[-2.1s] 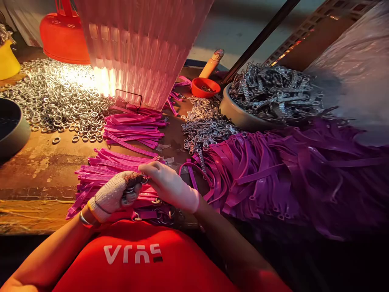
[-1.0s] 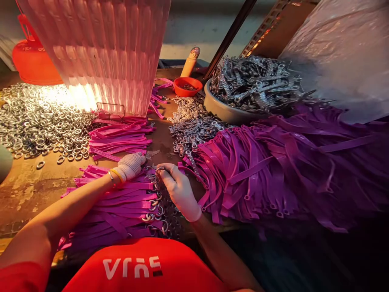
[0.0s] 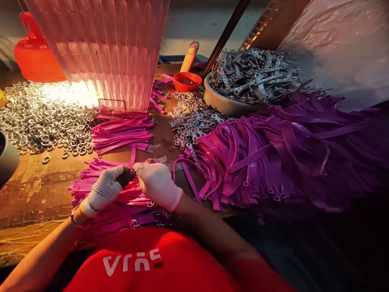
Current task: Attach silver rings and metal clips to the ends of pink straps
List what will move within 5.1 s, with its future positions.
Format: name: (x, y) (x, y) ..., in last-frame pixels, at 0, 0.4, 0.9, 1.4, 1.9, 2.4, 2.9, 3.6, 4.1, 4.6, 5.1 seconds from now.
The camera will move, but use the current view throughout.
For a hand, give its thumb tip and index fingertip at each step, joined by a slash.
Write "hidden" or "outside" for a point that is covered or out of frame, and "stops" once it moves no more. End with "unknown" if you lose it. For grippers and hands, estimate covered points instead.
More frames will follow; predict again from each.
bunch of silver rings: hidden hidden hidden (99, 182) (117, 187) (124, 195) (120, 200) (127, 187) hidden hidden hidden
pink strap: (132, 158) (129, 158) (127, 158) (130, 169) hidden hidden hidden hidden hidden hidden hidden
metal clip: (134, 171) (133, 170) (145, 170) (157, 170) hidden hidden hidden hidden hidden hidden hidden
metal clip: hidden hidden hidden hidden (184, 135) (123, 178) (132, 175) (140, 177) (138, 175) (138, 172) (147, 155)
left hand: (136, 176)/(134, 182) (134, 175)/(131, 183) (130, 182)/(133, 186) (110, 173)/(115, 163) (122, 175)/(132, 169) (131, 190)/(133, 183) (129, 182)/(131, 188) (139, 171)/(131, 183) (144, 132)/(143, 133) (148, 129)/(146, 131) (135, 139)/(134, 142)
right hand: (140, 174)/(137, 173) (135, 175)/(133, 165) (133, 186)/(139, 179) (177, 140)/(182, 141) (182, 135)/(179, 134) (126, 181)/(117, 177) (134, 173)/(131, 165) (139, 178)/(143, 183) (137, 178)/(140, 177) (136, 176)/(140, 175) (145, 159)/(141, 155)

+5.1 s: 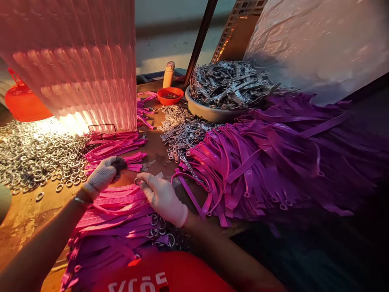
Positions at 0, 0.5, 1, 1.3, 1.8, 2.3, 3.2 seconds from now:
bunch of silver rings: hidden hidden hidden hidden (99, 200) (119, 222) hidden
pink strap: (112, 161) (107, 186) (105, 185) (104, 188) (123, 195) hidden hidden
metal clip: (140, 181) (127, 196) (127, 204) (136, 200) (151, 193) hidden hidden
metal clip: hidden hidden hidden hidden hidden (150, 173) (132, 212)
left hand: (127, 165)/(126, 168) (128, 201)/(127, 209) (127, 207)/(128, 211) (116, 210)/(120, 211) (102, 192)/(106, 184) (125, 201)/(129, 203) (129, 217)/(129, 225)
right hand: (139, 185)/(134, 181) (133, 198)/(132, 196) (130, 206)/(132, 199) (126, 209)/(131, 202) (174, 156)/(177, 154) (153, 173)/(148, 170) (133, 212)/(139, 218)

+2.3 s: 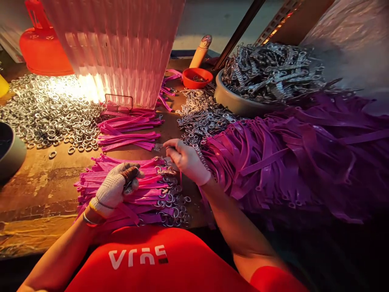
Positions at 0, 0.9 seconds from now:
metal clip: (164, 149) (143, 179)
left hand: (138, 168)/(140, 172) (143, 181)/(140, 189)
right hand: (167, 149)/(162, 146) (145, 179)/(149, 186)

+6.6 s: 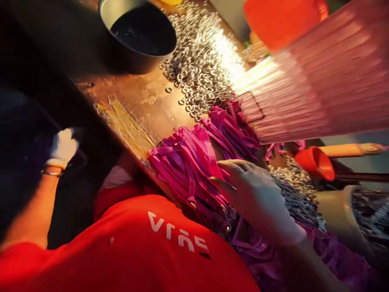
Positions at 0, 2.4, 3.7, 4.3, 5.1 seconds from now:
pink strap: (208, 156) (221, 156) hidden hidden hidden
pink strap: hidden hidden hidden (230, 131) (251, 145)
metal clip: hidden hidden (239, 171) (278, 177) (250, 165)
right hand: (212, 175)/(216, 166) (278, 176)/(270, 174) (244, 175)/(235, 177) (284, 183)/(261, 180) (250, 176)/(243, 168)

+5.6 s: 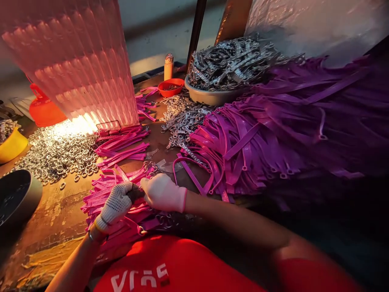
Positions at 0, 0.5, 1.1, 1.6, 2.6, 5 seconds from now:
bunch of silver rings: hidden hidden (126, 185) (126, 193) hidden hidden
metal clip: (140, 187) (147, 182) hidden hidden hidden hidden
metal clip: hidden hidden (148, 155) (134, 172) (126, 184) hidden
right hand: (144, 191)/(145, 187) (150, 175)/(157, 171) (149, 153)/(146, 153) (132, 178)/(128, 170) (121, 181)/(126, 183) unknown

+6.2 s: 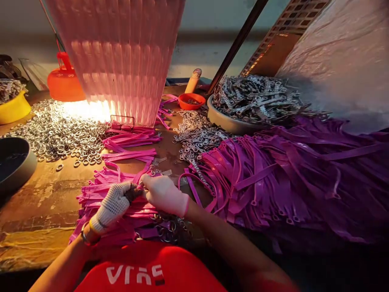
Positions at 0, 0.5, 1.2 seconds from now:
pink strap: (143, 172) (131, 185) (128, 183)
metal clip: (140, 187) (157, 195) hidden
left hand: (141, 191)/(140, 198) (105, 186)/(114, 183) (140, 184)/(141, 177)
right hand: (145, 192)/(144, 185) (150, 196)/(159, 191) (189, 149)/(189, 148)

